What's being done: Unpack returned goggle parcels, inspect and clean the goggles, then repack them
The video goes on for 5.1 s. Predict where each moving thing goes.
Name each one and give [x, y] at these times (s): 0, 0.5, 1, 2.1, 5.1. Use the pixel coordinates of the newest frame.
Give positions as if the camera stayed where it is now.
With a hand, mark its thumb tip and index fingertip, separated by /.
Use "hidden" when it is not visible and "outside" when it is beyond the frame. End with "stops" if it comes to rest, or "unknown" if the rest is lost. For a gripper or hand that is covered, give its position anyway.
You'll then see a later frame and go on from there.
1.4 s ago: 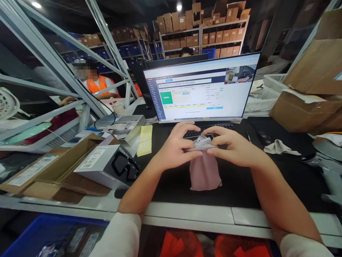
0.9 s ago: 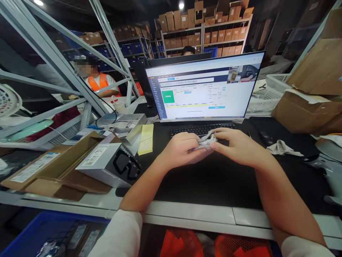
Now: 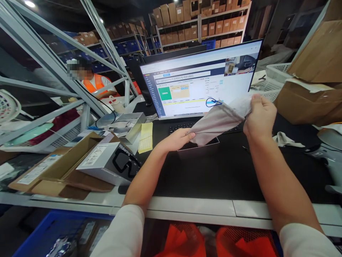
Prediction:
grey drawstring cloth pouch: [215, 124] [204, 140] [216, 145] [216, 145] hidden
white translucent protective sleeve: [242, 107] [299, 102] [233, 122] [211, 120] hidden
left hand: [196, 134]/[196, 139] [200, 143]/[196, 140] [202, 129]/[205, 128] [184, 118]/[186, 125] [210, 157]/[200, 115]
right hand: [261, 90]/[252, 102] [321, 68]/[291, 85] [266, 90]/[249, 95] [232, 112]/[227, 112] unknown

